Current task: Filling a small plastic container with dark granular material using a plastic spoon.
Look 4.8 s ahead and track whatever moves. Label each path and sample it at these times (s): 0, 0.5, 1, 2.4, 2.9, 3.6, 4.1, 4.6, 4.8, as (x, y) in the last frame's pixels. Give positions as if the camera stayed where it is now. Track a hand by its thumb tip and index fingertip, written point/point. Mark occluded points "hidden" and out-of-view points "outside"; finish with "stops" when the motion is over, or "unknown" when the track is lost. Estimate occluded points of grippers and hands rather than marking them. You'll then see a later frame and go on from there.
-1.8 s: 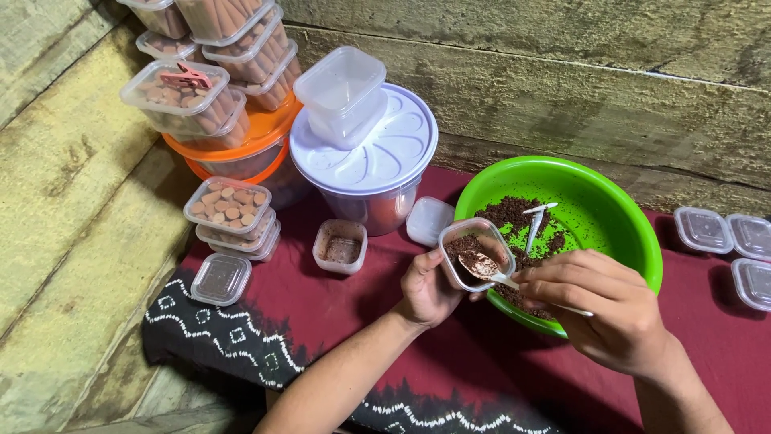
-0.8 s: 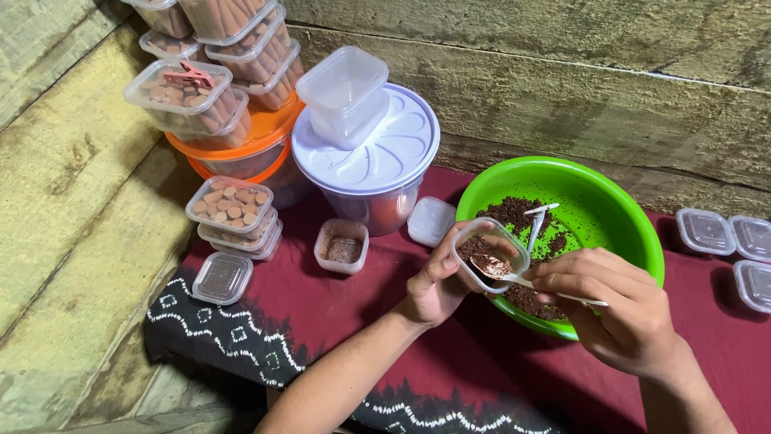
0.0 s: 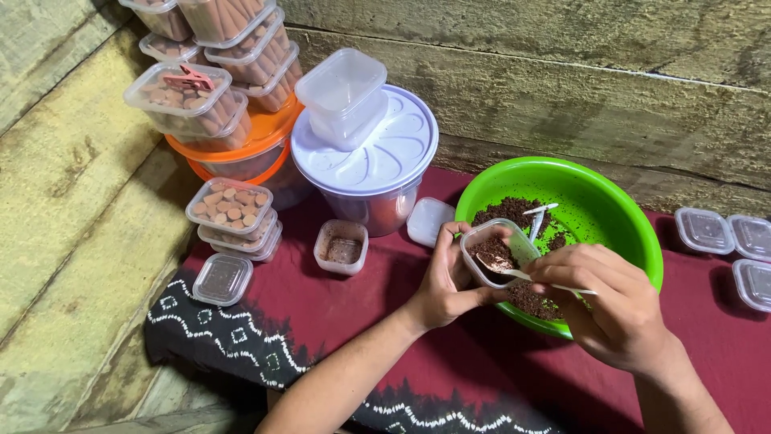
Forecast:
small clear plastic container of dark crumbs: (498, 254) (494, 254) (491, 249) (462, 226) (467, 229) (478, 236) (494, 245) stops
white plastic spoon: (528, 276) (513, 275) (515, 273) (526, 247) (529, 254) (562, 235) (594, 222) (582, 222) (559, 234)
left hand: (503, 295)/(474, 236) (510, 295)/(468, 241) (503, 282)/(458, 244) (487, 250)/(438, 218) (491, 255)/(443, 218) (498, 263)/(454, 221) (510, 277)/(471, 226) stops
right hand: (543, 291)/(539, 284) (529, 289)/(524, 281) (530, 290)/(524, 284) (532, 254)/(522, 240) (545, 261)/(526, 252) (573, 229)/(570, 217) (615, 215)/(618, 203) (604, 218)/(609, 207) (575, 234)/(580, 223)

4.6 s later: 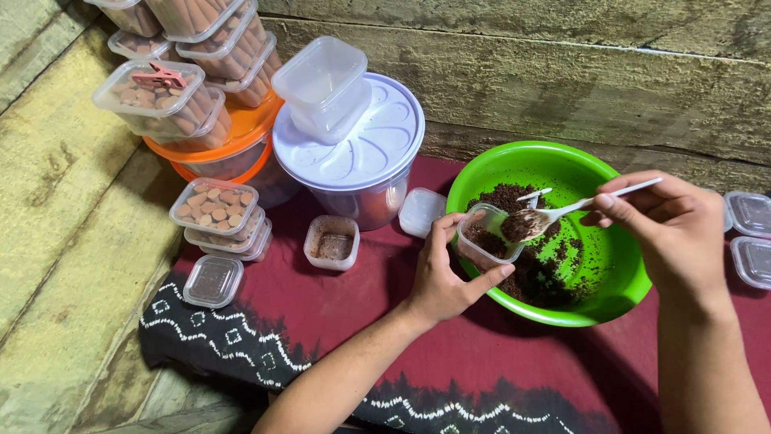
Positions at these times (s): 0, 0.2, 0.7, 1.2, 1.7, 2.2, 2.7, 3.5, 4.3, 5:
small clear plastic container of dark crumbs: (489, 237) (491, 237) (490, 239) (487, 242) (494, 251) (482, 309) (446, 350) (441, 336) (448, 333) (450, 330)
white plastic spoon: (576, 206) (552, 220) (523, 241) (514, 260) (513, 278) (505, 346) (467, 369) (467, 369) (489, 341) (486, 339)
left hand: (506, 270)/(467, 218) (506, 269)/(466, 217) (507, 273)/(466, 219) (506, 279)/(460, 222) (509, 290)/(469, 228) (500, 360)/(455, 284) (458, 388)/(433, 319) (455, 372)/(424, 304) (454, 364)/(432, 301) (454, 362)/(432, 300)
right hand: (597, 202)/(602, 189) (568, 219)/(573, 208) (555, 261)/(540, 258) (545, 288)/(533, 276) (529, 315)/(518, 302) (514, 384)/(524, 366) (529, 410)/(541, 406) (484, 389)/(488, 343) (500, 357)/(497, 345) (497, 348)/(489, 340)

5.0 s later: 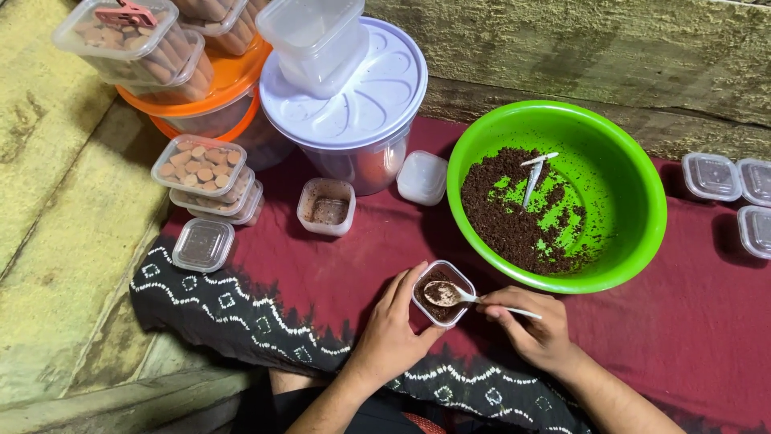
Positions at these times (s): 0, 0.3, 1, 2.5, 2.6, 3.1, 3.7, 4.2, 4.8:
right hand: (490, 311)/(482, 303) (483, 307)/(477, 298) (480, 297)/(474, 294) (483, 301)/(476, 290) (484, 300)/(479, 288) (487, 291)/(479, 289) (489, 296)/(478, 285) (487, 312)/(478, 307) (494, 324)/(488, 306)

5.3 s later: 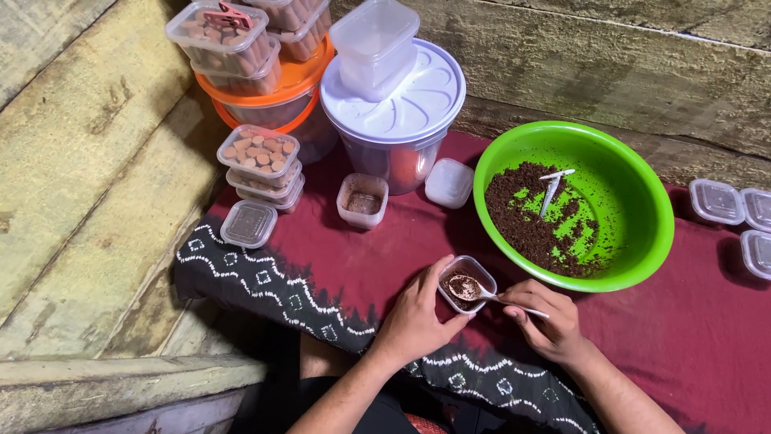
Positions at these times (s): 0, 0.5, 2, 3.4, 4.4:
right hand: (508, 310)/(504, 299) (503, 312)/(499, 300) (503, 308)/(501, 298) (501, 312)/(497, 305) (496, 322)/(494, 307)

